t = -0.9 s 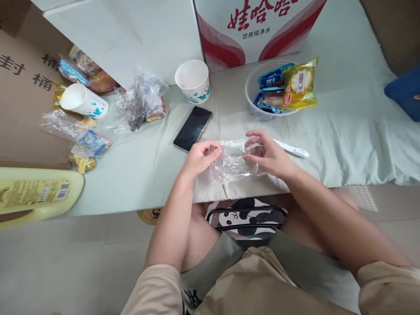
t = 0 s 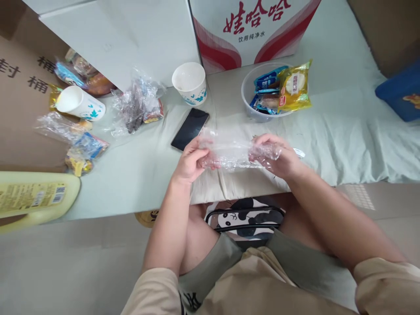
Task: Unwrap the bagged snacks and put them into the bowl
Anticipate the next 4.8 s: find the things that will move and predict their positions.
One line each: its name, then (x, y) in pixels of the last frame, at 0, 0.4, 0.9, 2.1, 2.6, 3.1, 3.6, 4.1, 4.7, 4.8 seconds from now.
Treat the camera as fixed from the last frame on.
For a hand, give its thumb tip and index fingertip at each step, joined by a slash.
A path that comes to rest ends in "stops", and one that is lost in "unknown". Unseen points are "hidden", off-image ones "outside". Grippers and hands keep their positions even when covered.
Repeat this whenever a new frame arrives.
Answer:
blue snack packet: (90, 146) (90, 146) (90, 146) (90, 146) (86, 152) (127, 143) (224, 152) (229, 142) (205, 129) (209, 129)
clear plastic wrap: (63, 129) (63, 129) (63, 129) (63, 129) (69, 138) (118, 133) (216, 125) (229, 137) (208, 127) (213, 128)
white craft knife: (299, 153) (299, 153) (299, 153) (299, 153) (299, 153) (299, 153) (299, 153) (299, 153) (272, 141) (272, 136)
left hand: (209, 148)/(211, 144) (218, 154)/(213, 137) (244, 161)/(243, 149) (199, 151)/(194, 158) unknown
right hand: (265, 145)/(256, 146) (244, 153)/(251, 138) (243, 158)/(248, 156) (117, 86)/(124, 84) (105, 158)/(89, 151) (148, 148)/(100, 134) (249, 154)/(253, 130) (239, 168)/(226, 151) (279, 146)/(278, 143) (274, 147)/(273, 146)

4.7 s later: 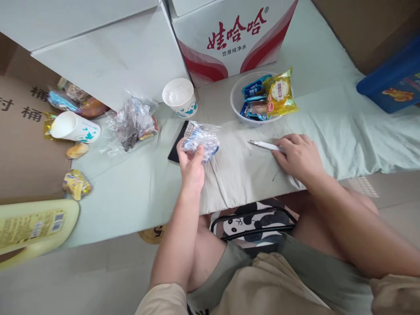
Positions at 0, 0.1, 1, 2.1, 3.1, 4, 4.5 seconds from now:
blue snack packet: (201, 142) (205, 141) (227, 156) (238, 160) (273, 85) (256, 97) (256, 97)
clear plastic wrap: (203, 140) (208, 140) (216, 152) (229, 192) (218, 159) (204, 172) (222, 178)
white craft knife: (266, 145) (266, 142) (282, 145) stops
left hand: (203, 145)/(190, 136) (211, 148)/(193, 139) (205, 149)/(205, 152) (223, 174)/(220, 169) (193, 151)/(194, 154) (178, 165)/(172, 166) (224, 207)/(227, 216)
right hand: (274, 150)/(273, 146) (270, 151)/(269, 150) (247, 170)/(239, 152) (252, 181)/(245, 178) (261, 92)/(259, 71) (248, 182)/(229, 175) (247, 181)/(236, 169)

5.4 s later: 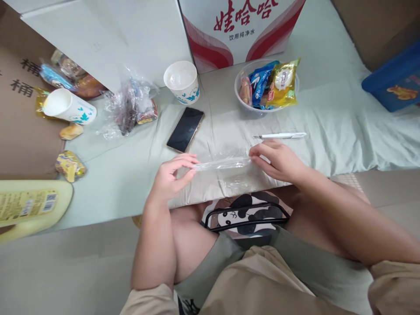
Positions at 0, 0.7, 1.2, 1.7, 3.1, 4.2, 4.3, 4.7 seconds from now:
clear plastic wrap: (224, 166) (247, 229) (239, 188) (227, 168) (229, 162) (214, 141) (212, 149) (179, 92)
left hand: (197, 169)/(195, 173) (213, 161)/(206, 158) (174, 134)/(193, 139) (224, 155)/(214, 131) (220, 159)/(218, 147) (218, 158)/(214, 140) (209, 152)/(213, 148) (174, 135)/(177, 136)
right hand: (250, 160)/(246, 158) (260, 137)/(247, 145) (230, 162)/(235, 164) (235, 153)/(234, 152) (240, 153)/(246, 122) (216, 152)/(224, 153) (203, 150)/(213, 149) (183, 92)/(187, 89)

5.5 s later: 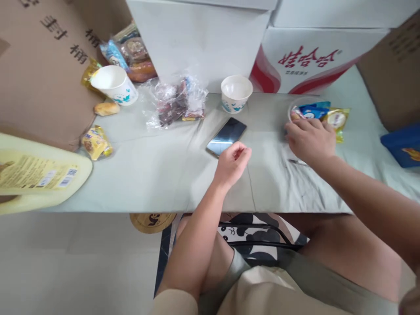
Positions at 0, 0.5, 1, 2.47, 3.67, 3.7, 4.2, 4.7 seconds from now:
white craft knife: (297, 162) (297, 162) (297, 162) (297, 162) (297, 162) (297, 162) (297, 162) (317, 166)
clear bowl of snacks: (315, 116) (376, 85) (349, 60) hidden hidden hidden hidden hidden
pink plastic bowl: (139, 70) (139, 70) (139, 70) (46, 10) (327, 62) (337, 70) (308, 115) (308, 115)
pile of wrapped snacks: (125, 51) (125, 51) (125, 51) outside (183, 116) stops
yellow snack packet: hidden hidden hidden hidden (207, 130) (207, 130) (211, 131) (232, 141)
clear plastic wrap: hidden hidden hidden hidden hidden hidden (214, 130) (235, 140)
left hand: (251, 149)/(245, 160) (254, 155)/(249, 163) (253, 164)/(248, 171) (246, 165)/(247, 166) (211, 150)/(208, 142) (213, 149)/(208, 139) (218, 138)/(213, 138) unknown
right hand: (287, 137)/(288, 135) (339, 107)/(335, 102) unknown

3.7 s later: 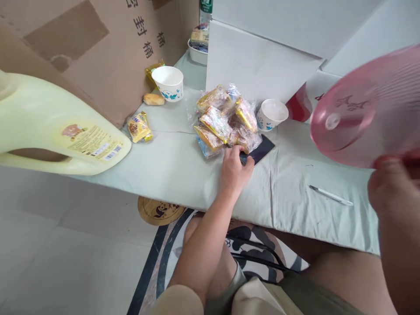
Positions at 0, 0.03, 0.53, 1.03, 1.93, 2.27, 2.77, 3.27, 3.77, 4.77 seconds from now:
white craft knife: (331, 195) (331, 195) (331, 195) (342, 196) (328, 191) (348, 192) (395, 205) stops
pink plastic bowl: (371, 109) (378, 117) (333, 147) stops
yellow snack packet: (245, 138) (245, 138) (249, 141) (266, 154) (296, 177) (296, 182) (306, 191) (320, 197) (303, 194) (351, 150)
clear plastic wrap: hidden hidden (251, 140) (268, 154) (299, 178) (296, 180) (302, 184) (308, 192) (289, 219) (292, 206)
left hand: (246, 157)/(244, 150) (247, 156)/(244, 147) (252, 148)/(249, 147) unknown
right hand: (385, 149)/(392, 143) (367, 158)/(375, 155) (336, 186)/(336, 178) (339, 202)/(333, 199) (316, 199)/(305, 207) (321, 198)/(321, 188) (315, 201)/(310, 202) (345, 205)/(343, 189) (307, 208)/(301, 199) (314, 198)/(321, 169)

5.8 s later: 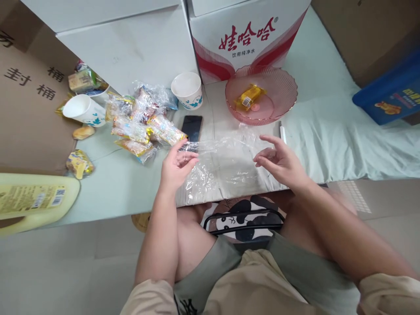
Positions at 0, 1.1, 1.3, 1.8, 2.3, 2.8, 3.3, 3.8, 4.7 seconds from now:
clear plastic wrap: (222, 163) (248, 194) (285, 231) (253, 204) (228, 161) (228, 173) (233, 163) (228, 181) (197, 145)
left hand: (196, 159)/(185, 140) (210, 160)/(204, 167) (215, 167)/(209, 174) (180, 136)/(206, 143) (218, 160)/(221, 155) (218, 162)/(216, 162) (224, 164)/(221, 152) (203, 166)/(208, 171) (189, 147)/(189, 141)
right hand: (255, 158)/(258, 133) (248, 192)/(241, 186) (233, 181)/(228, 180) (228, 177)/(234, 179) (241, 157)/(236, 152) (241, 159)/(240, 163) (239, 160)/(244, 140) (251, 157)/(246, 167) (194, 145)/(205, 139)

